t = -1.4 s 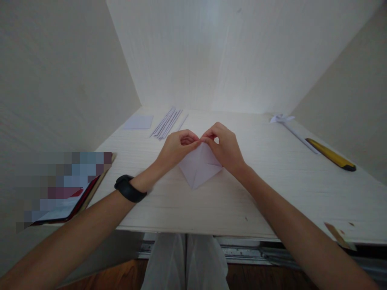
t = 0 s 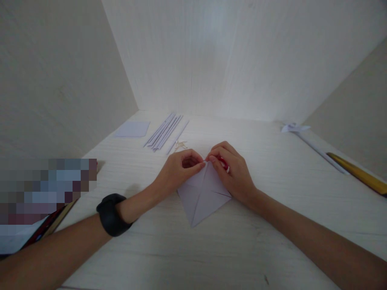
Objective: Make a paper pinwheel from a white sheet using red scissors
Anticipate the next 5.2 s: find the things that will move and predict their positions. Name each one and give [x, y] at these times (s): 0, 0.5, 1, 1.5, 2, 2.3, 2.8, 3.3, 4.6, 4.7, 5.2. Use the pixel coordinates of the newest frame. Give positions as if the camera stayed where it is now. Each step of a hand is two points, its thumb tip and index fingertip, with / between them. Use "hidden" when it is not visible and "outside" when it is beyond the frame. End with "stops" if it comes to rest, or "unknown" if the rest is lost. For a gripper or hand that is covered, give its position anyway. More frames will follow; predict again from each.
white paper square with diagonal slits: [203, 191] [201, 190] [205, 181] [206, 183] [210, 188] [211, 189] [213, 190] [212, 190] [214, 191] [214, 191] [212, 185]
left hand: [207, 165]/[202, 166] [209, 165]/[204, 168] [211, 159]/[208, 159] [212, 160]/[207, 159] [215, 162]/[210, 162] [216, 162]/[210, 163] [218, 163]/[211, 164] [218, 161]/[213, 163] [220, 160]/[212, 164] stops
right hand: [211, 157]/[209, 163] [207, 162]/[207, 165] [213, 156]/[214, 160] [213, 156]/[212, 159] [214, 159]/[213, 159] [213, 162]/[214, 159] [212, 161]/[215, 159] stops

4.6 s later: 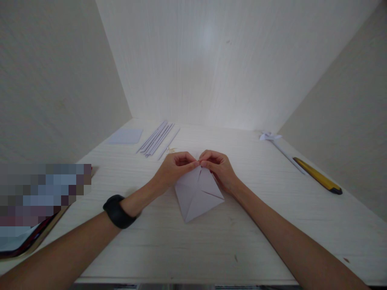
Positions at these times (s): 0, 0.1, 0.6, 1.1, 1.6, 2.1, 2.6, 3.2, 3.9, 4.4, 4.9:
white paper square with diagonal slits: [197, 189] [197, 189] [196, 185] [199, 186] [200, 187] [200, 187] [201, 187] [201, 188] [203, 192] [197, 188] [191, 182]
right hand: [199, 163]/[202, 164] [198, 163]/[202, 164] [198, 161]/[201, 162] [198, 160]/[201, 162] [198, 161]/[201, 162] [199, 160]/[202, 162] [199, 159]/[202, 162] [199, 159]/[201, 163] [199, 160]/[201, 164] [198, 160]/[201, 163] [202, 155]/[199, 163]

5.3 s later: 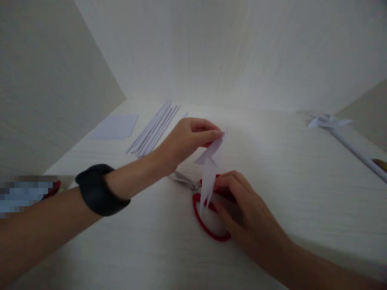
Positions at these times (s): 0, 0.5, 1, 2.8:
white paper square with diagonal slits: [209, 167] [196, 221] [193, 228] [195, 221]
red-handled scissors: [203, 196] [211, 224] [208, 223] hidden
left hand: [223, 134]/[222, 139] [207, 171]/[202, 177] [200, 184]/[196, 190] [216, 189]/[203, 185]
right hand: [218, 201]/[210, 193] [228, 224]/[218, 206] [212, 202]/[206, 206] unknown

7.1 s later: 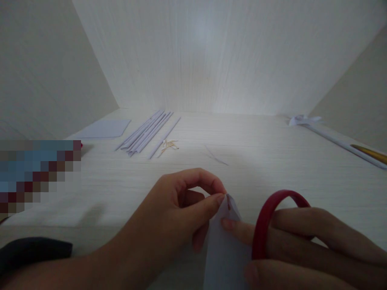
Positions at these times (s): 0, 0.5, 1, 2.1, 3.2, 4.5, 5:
white paper square with diagonal slits: [225, 251] [227, 255] [259, 248] [262, 257] [231, 250] [228, 244] [236, 240]
red-handled scissors: hidden hidden hidden [284, 198] [245, 188] hidden [256, 193]
left hand: [236, 200]/[226, 203] [237, 194]/[230, 209] [233, 189]/[224, 199] [244, 212]/[237, 220] [241, 201]/[223, 200] [234, 199]/[224, 208] [235, 201]/[227, 208]

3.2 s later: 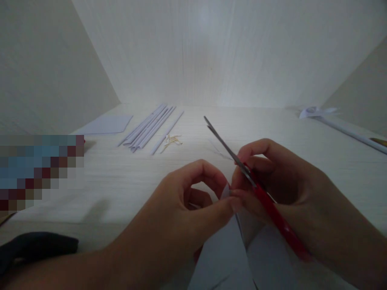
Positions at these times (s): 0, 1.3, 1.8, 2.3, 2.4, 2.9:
white paper square with diagonal slits: [239, 254] [234, 245] [245, 242] [238, 239] [233, 236] [234, 239]
red-handled scissors: [255, 187] hidden [267, 192] [267, 190] [266, 189] [266, 194]
left hand: [250, 200]/[229, 198] [242, 197]/[230, 206] [243, 200]/[234, 207] [235, 199]/[232, 206] [230, 199]/[231, 202] [232, 202]/[234, 205]

